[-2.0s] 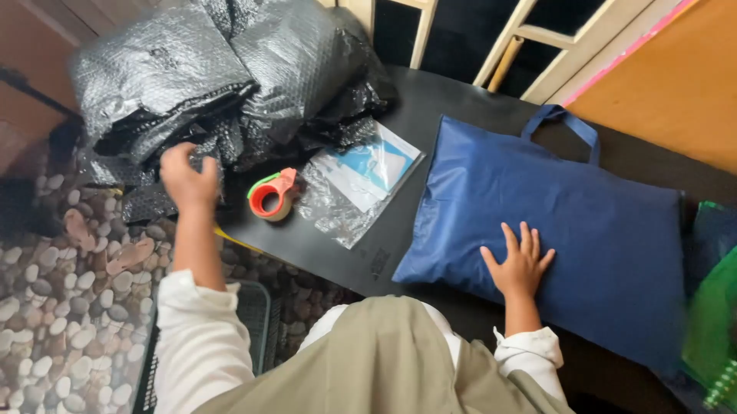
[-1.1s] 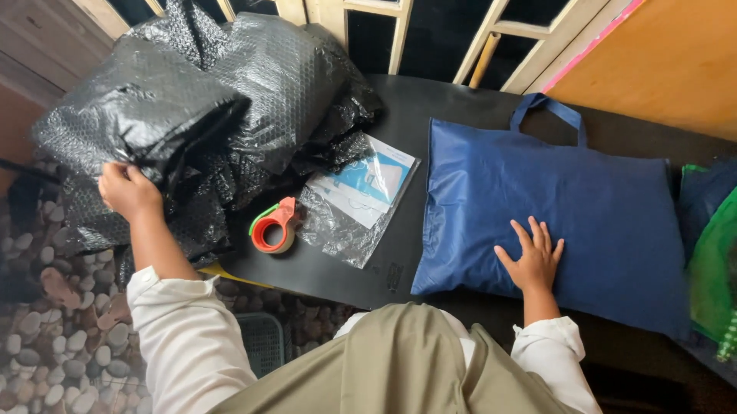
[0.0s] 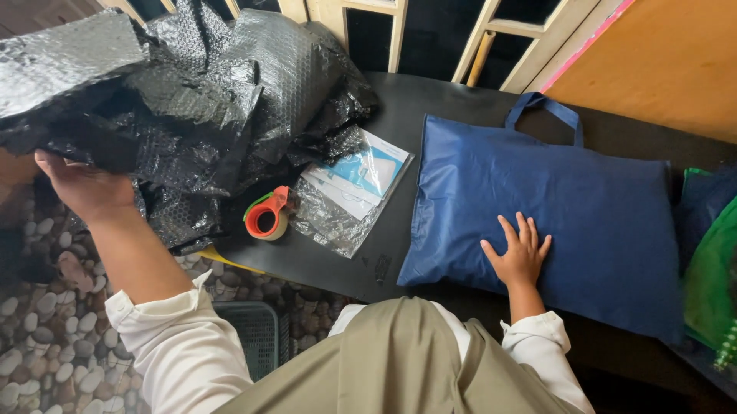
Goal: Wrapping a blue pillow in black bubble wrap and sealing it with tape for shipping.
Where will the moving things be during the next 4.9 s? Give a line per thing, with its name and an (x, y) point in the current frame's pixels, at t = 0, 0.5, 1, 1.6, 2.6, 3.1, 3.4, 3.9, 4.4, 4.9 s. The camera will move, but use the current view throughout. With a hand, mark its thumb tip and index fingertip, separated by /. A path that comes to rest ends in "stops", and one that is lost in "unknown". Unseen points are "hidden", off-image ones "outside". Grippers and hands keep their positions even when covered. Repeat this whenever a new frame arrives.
long black bubble wrap sheet: (121, 103) (158, 116) (164, 128) (166, 134) (173, 118) (188, 118) (179, 122) (161, 114) (176, 113) (204, 118)
folded black bubble wrap sheet: hidden hidden hidden (7, 182) (7, 182) (7, 182) (7, 182) (60, 192) (49, 175) (78, 182)
left hand: (40, 153)/(65, 118) (140, 151)/(125, 144) (206, 177)/(196, 169) (118, 222)/(104, 231) (149, 182)/(130, 179) (147, 167)/(128, 193) (102, 199)/(101, 208) (101, 194)/(75, 189) (137, 183)/(109, 188) (180, 197)/(167, 197)
right hand: (485, 242)/(500, 218) (483, 244)/(500, 219) (487, 246)/(502, 221) (484, 243)/(499, 221) (484, 241)/(499, 221) (483, 240)/(498, 220) (483, 241)/(498, 221) (484, 240)/(498, 222) (483, 239)/(498, 222) (300, 203)/(275, 180)

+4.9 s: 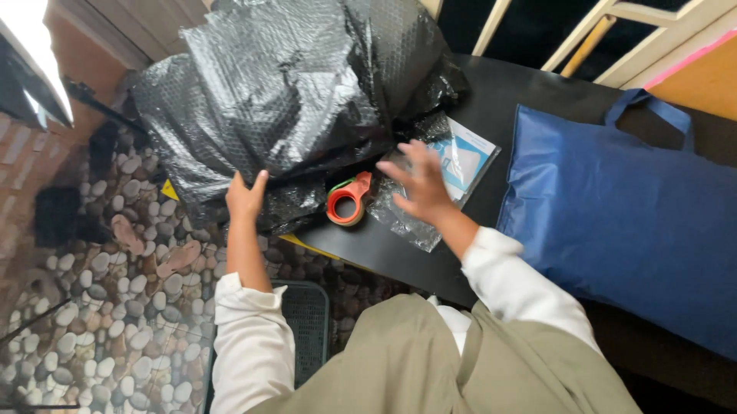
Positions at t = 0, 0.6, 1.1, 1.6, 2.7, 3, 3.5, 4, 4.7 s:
long black bubble wrap sheet: (288, 92) (305, 59) (294, 93) (311, 91) (445, 162) (454, 167) (459, 192) (433, 224) (450, 209)
folded black bubble wrap sheet: (207, 155) (235, 158) (203, 147) (228, 153) (255, 131) (262, 150) stops
left hand: (262, 173)/(246, 172) (214, 208)/(181, 224) (201, 188)/(207, 202) (224, 204)/(217, 219) (289, 200)/(254, 180) (296, 209)/(255, 198) (305, 229)/(321, 215) (305, 260)/(275, 242) (406, 238)/(408, 231)
right hand: (394, 191)/(380, 165) (361, 73)/(341, 60) (334, 163)/(314, 129) (385, 126)/(363, 107) (482, 229)/(472, 212) (496, 217)/(517, 200) (461, 286)/(445, 271) (522, 251)/(517, 236) (539, 249)/(537, 245)

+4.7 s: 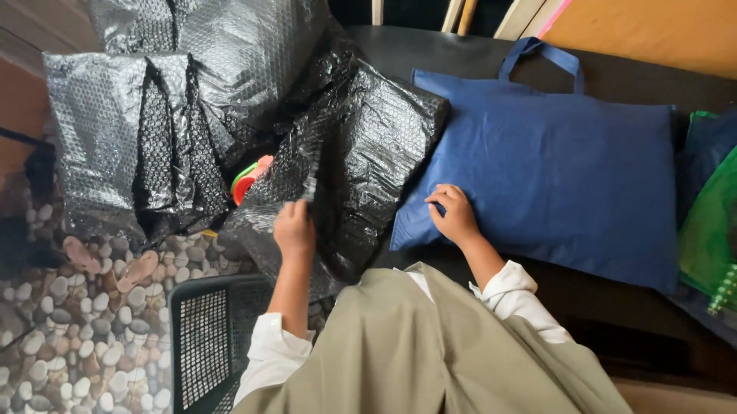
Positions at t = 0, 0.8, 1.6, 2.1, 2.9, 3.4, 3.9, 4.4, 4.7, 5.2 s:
long black bubble wrap sheet: (340, 178) (338, 175) (345, 163) (358, 173) (372, 172) stops
left hand: (307, 213)/(306, 206) (390, 231)/(388, 230) (313, 216)/(288, 189) (312, 221)/(280, 206) (275, 209)/(262, 202) (294, 210)/(281, 199) (299, 212)/(287, 203) (289, 213)/(277, 205) (291, 212)/(281, 207) (278, 208)/(270, 202)
right hand: (431, 204)/(428, 202) (397, 218)/(403, 218) (401, 220)/(408, 221) (456, 182)/(456, 179) (480, 174)/(464, 173) (484, 173)/(462, 171) (483, 175)/(463, 172) (477, 182)/(487, 170) (475, 184)/(482, 175) (496, 187)/(494, 180)

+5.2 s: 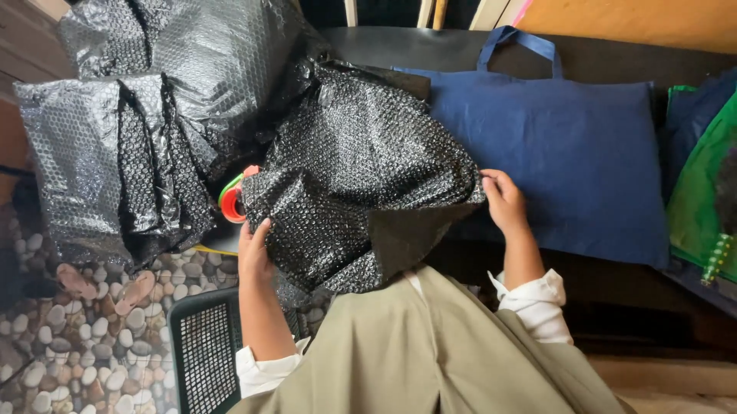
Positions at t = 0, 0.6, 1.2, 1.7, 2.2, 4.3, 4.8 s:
blue pillow in carry bag: (539, 164) (539, 163) (727, 203) (676, 221) stops
long black bubble wrap sheet: (359, 175) (359, 178) (387, 175) (387, 171) (379, 173) (326, 161) (336, 161)
left hand: (268, 218)/(260, 212) (352, 224)/(326, 200) (413, 220)/(406, 190) (392, 211)/(392, 201) (375, 205)/(379, 210) unknown
right hand: (485, 179)/(483, 172) (580, 204)/(541, 225) outside (708, 235)/outside (424, 229)/(439, 217) (498, 199)/(504, 190) (481, 220)/(500, 212)

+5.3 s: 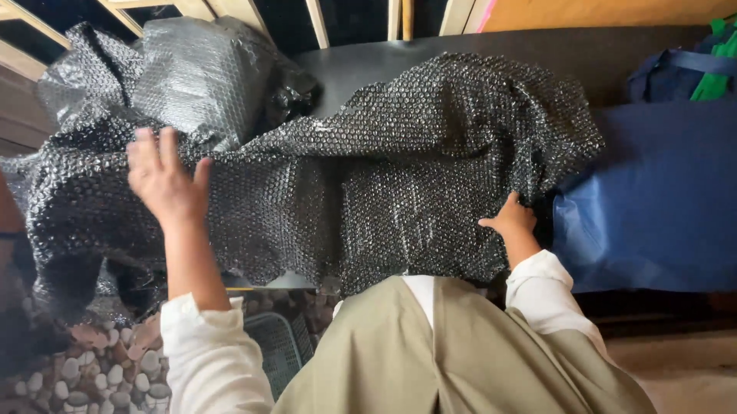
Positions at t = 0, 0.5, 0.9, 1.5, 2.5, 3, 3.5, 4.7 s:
blue pillow in carry bag: (656, 195) (656, 195) (656, 195) (656, 195) (656, 195) (656, 195) (656, 195) outside
long black bubble wrap sheet: (328, 190) (340, 187) (339, 188) (315, 179) (314, 175) (313, 166) (341, 170) (341, 170)
left hand: (208, 158)/(165, 133) (227, 182)/(220, 160) (176, 143)/(178, 149) (139, 33)/outside (357, 270)/(326, 240) (322, 258)/(317, 244) (328, 249)/(306, 244) (472, 266)/(474, 230)
right hand: (480, 221)/(512, 198) (482, 218)/(511, 197) (503, 211)/(512, 197) (508, 196)/(521, 193) (485, 82)/(501, 78) (469, 225)/(465, 190) (531, 209)/(547, 204) (675, 170)/(678, 177)

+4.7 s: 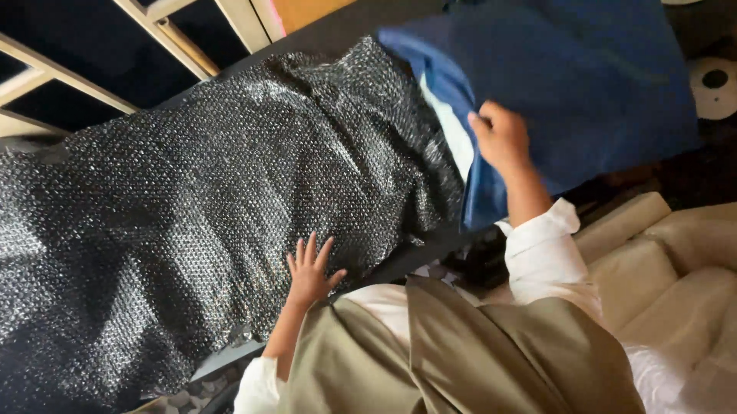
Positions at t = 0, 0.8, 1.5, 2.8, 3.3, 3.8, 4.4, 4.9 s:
blue pillow in carry bag: (553, 98) (501, 121) (497, 110) (221, 226) (252, 207) (338, 167) (292, 180) (299, 183)
long black bubble wrap sheet: (219, 219) (219, 219) (219, 219) (137, 263) (185, 228) (260, 204) stops
left hand: (345, 275)/(331, 240) (361, 223)/(359, 213) (396, 214)/(388, 200) (138, 327)/(122, 331) (188, 307)/(172, 308) (275, 249)/(257, 252) (226, 291)/(198, 281) (126, 334)/(105, 338)
right hand: (469, 118)/(478, 121) (403, 161)/(403, 157) (655, 82)/(649, 93) (425, 183)/(463, 174) (473, 132)/(486, 126) (512, 125)/(535, 113) (427, 156)/(439, 149) (410, 163)/(420, 158)

